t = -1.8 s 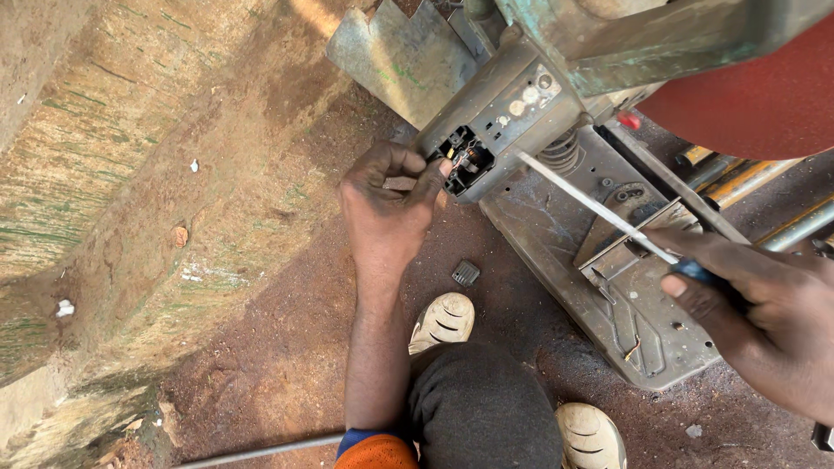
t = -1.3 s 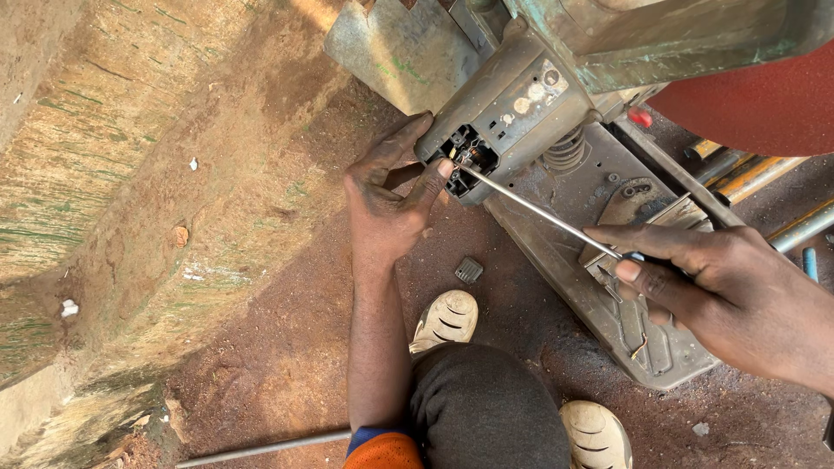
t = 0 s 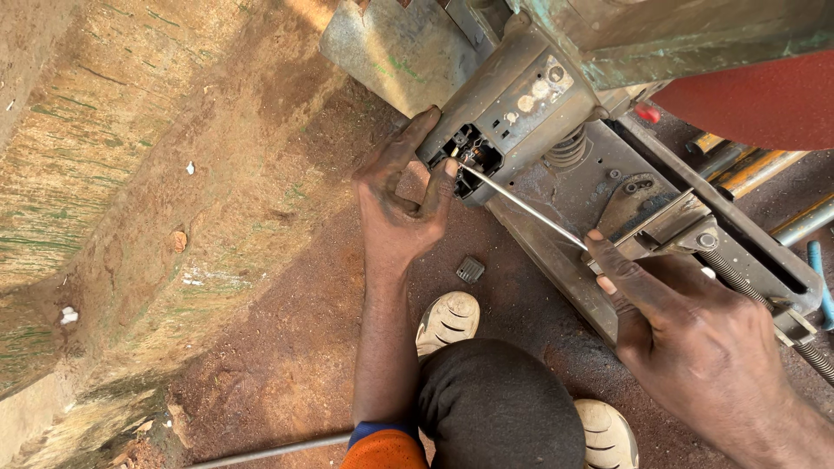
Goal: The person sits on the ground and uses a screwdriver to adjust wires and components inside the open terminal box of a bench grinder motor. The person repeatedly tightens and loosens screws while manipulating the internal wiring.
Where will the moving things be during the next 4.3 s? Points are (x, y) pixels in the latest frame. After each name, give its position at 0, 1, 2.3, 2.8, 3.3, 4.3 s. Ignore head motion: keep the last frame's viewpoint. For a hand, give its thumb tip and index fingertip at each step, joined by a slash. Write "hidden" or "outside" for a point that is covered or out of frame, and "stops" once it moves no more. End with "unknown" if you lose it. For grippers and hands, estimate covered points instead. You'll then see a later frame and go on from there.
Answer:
long screwdriver with blue and black handle: (571, 237) (600, 271) (623, 390) (638, 407) (636, 368) (625, 357)
left hand: (457, 164)/(441, 119) (457, 175)/(443, 120) (467, 167)/(481, 98) (469, 180)/(487, 106) (470, 173)/(483, 97) (472, 177)/(482, 101)
right hand: (651, 306)/(611, 264) (625, 322)/(631, 289) (658, 443)/(666, 406) (679, 449)/(674, 409) (674, 430)/(664, 389) (652, 393)/(646, 369)

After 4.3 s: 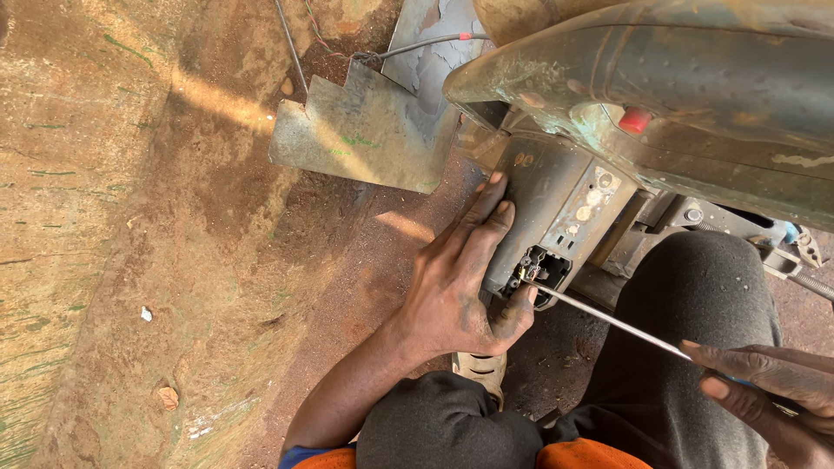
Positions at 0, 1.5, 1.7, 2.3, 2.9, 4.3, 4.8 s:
long screwdriver with blue and black handle: (671, 348) (678, 371) (676, 368) (669, 365) (664, 346) (642, 362) (647, 346)
left hand: (522, 286)/(504, 208) (534, 295)/(521, 206) (534, 292)/(517, 205) (526, 284)/(516, 200) (526, 284)/(515, 200) (526, 281)/(511, 202) (514, 282)/(506, 204)
right hand: (708, 377)/(691, 352) (727, 414)/(708, 385) (729, 408)/(710, 388) (701, 393)/(687, 370) (704, 384)/(692, 354) (676, 406)/(678, 380) (657, 395)/(665, 363)

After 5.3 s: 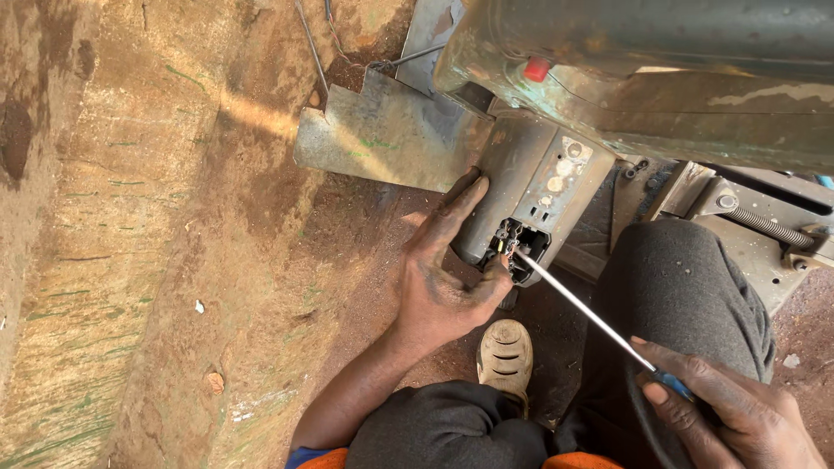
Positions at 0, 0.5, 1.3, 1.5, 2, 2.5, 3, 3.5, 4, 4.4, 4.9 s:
long screwdriver with blue and black handle: (623, 344) (612, 346) (582, 372) (584, 365) (594, 363) (613, 376) (602, 383) (600, 372) (634, 375) (597, 374) (581, 374)
left hand: (499, 267)/(480, 186) (494, 268)/(477, 182) (510, 263)/(487, 163) (512, 269)/(500, 165) (513, 271)/(502, 160) (510, 275)/(503, 159) (517, 277)/(510, 172) (512, 274)/(506, 162) (514, 276)/(506, 164) (512, 276)/(506, 168) (510, 278)/(503, 172)
right hand: (654, 393)/(647, 354) (639, 394)/(633, 357) (588, 421)/(592, 373) (590, 419)/(600, 374) (610, 418)/(612, 372) (625, 425)/(625, 375) (615, 434)/(624, 388) (620, 427)/(616, 379) (664, 432)/(650, 391) (621, 431)/(614, 384) (600, 434)/(598, 390)

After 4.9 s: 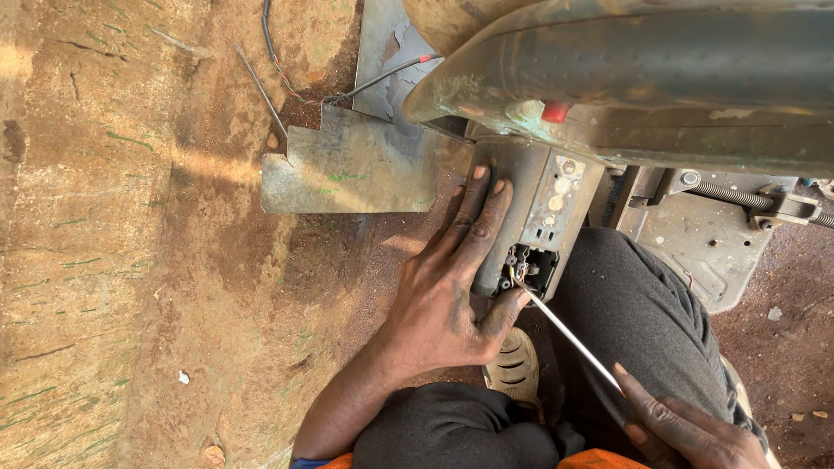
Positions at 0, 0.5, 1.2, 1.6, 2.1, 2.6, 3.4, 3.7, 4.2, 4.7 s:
long screwdriver with blue and black handle: (599, 366) (607, 367) (696, 273) (700, 248) (692, 253) (691, 258) (698, 264) (697, 257) (661, 219) (676, 208)
small brass wire terminal: (511, 271) (511, 271) (507, 266) (516, 271) (508, 271) hidden hidden hidden (523, 277) (552, 293)
left hand: (521, 294)/(496, 190) (524, 290)/(498, 193) (512, 294)/(496, 277) (508, 288)/(495, 275) (498, 281)/(490, 264) (500, 269)/(484, 260) (508, 275)/(480, 252) (526, 276)/(496, 281) (506, 280)/(499, 266) (526, 287)/(532, 278)
right hand: (631, 423)/(619, 379) (640, 419)/(640, 377) (733, 309)/(718, 262) (725, 279)/(710, 236) (721, 279)/(700, 241) (722, 285)/(699, 249) (737, 290)/(701, 256) (738, 284)/(705, 251) (716, 239)/(694, 216) (722, 225)/(688, 196)

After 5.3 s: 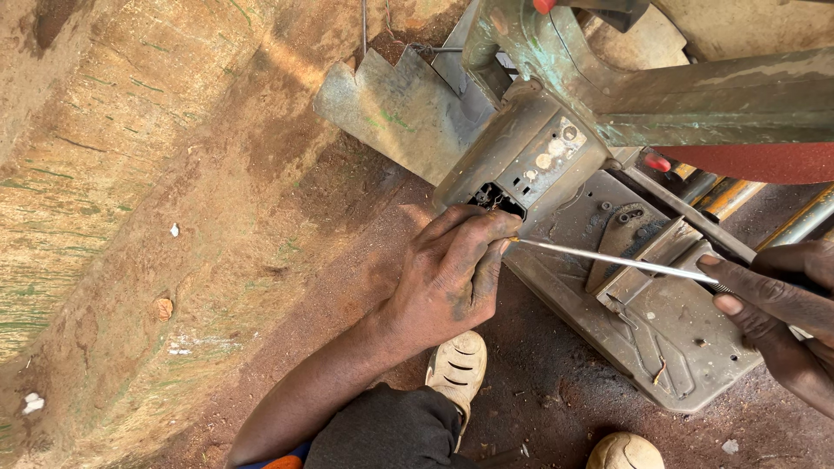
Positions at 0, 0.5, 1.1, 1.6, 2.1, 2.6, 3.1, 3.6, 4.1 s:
long screwdriver with blue and black handle: (678, 272) (679, 273) (680, 250) (683, 256) (676, 243) (667, 240) (714, 272) (720, 348) (697, 358)
small brass wire terminal: (513, 240) (510, 242) hidden hidden hidden (515, 237) (513, 247) (517, 253) (526, 258)
left hand: (499, 242)/(511, 219) (497, 247)/(507, 228) (495, 243)/(502, 235) (492, 253)/(509, 242) (494, 241)/(514, 234) (498, 241)/(523, 231) (503, 262)/(514, 231) (501, 269)/(517, 249) (506, 270)/(522, 253)
right hand: (717, 300)/(700, 261) (727, 303)/(707, 265) (716, 282)/(709, 254) (726, 303)/(702, 269) (731, 276)/(700, 234) (754, 268)/(698, 235) (765, 313)/(733, 269) (768, 386)/(747, 340) (747, 401)/(726, 359)

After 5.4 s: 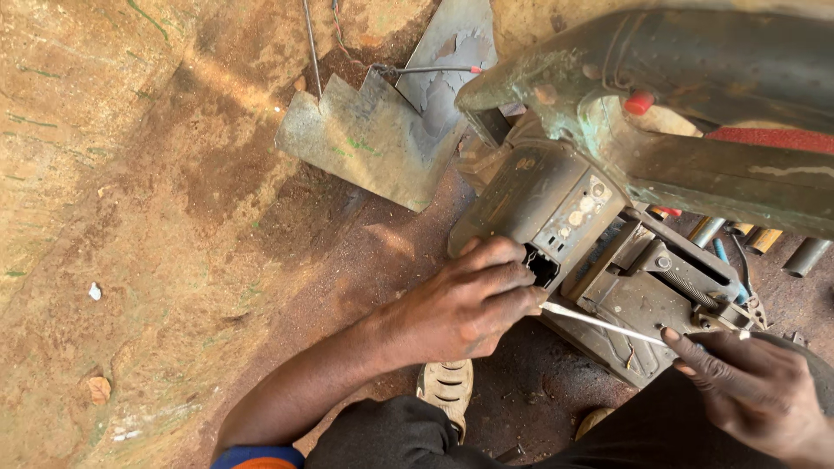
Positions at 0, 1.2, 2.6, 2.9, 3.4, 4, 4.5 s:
long screwdriver with blue and black handle: (648, 339) (688, 367) (692, 367) (692, 368) (682, 356) (663, 342) (656, 331)
small brass wire terminal: (541, 305) (559, 309) (559, 308) (559, 309) (559, 310) hidden hidden
left hand: (526, 313)/(540, 295) (543, 329)/(553, 302) (542, 328)/(556, 302) (542, 330)/(555, 303) (544, 329)/(554, 303) (543, 331)/(550, 301) (529, 319)/(548, 296)
right hand: (695, 367)/(674, 340) (730, 400)/(707, 363) (734, 399)/(713, 362) (734, 400)/(712, 361) (728, 385)/(705, 365) (696, 366)/(683, 337) (696, 351)/(677, 326)

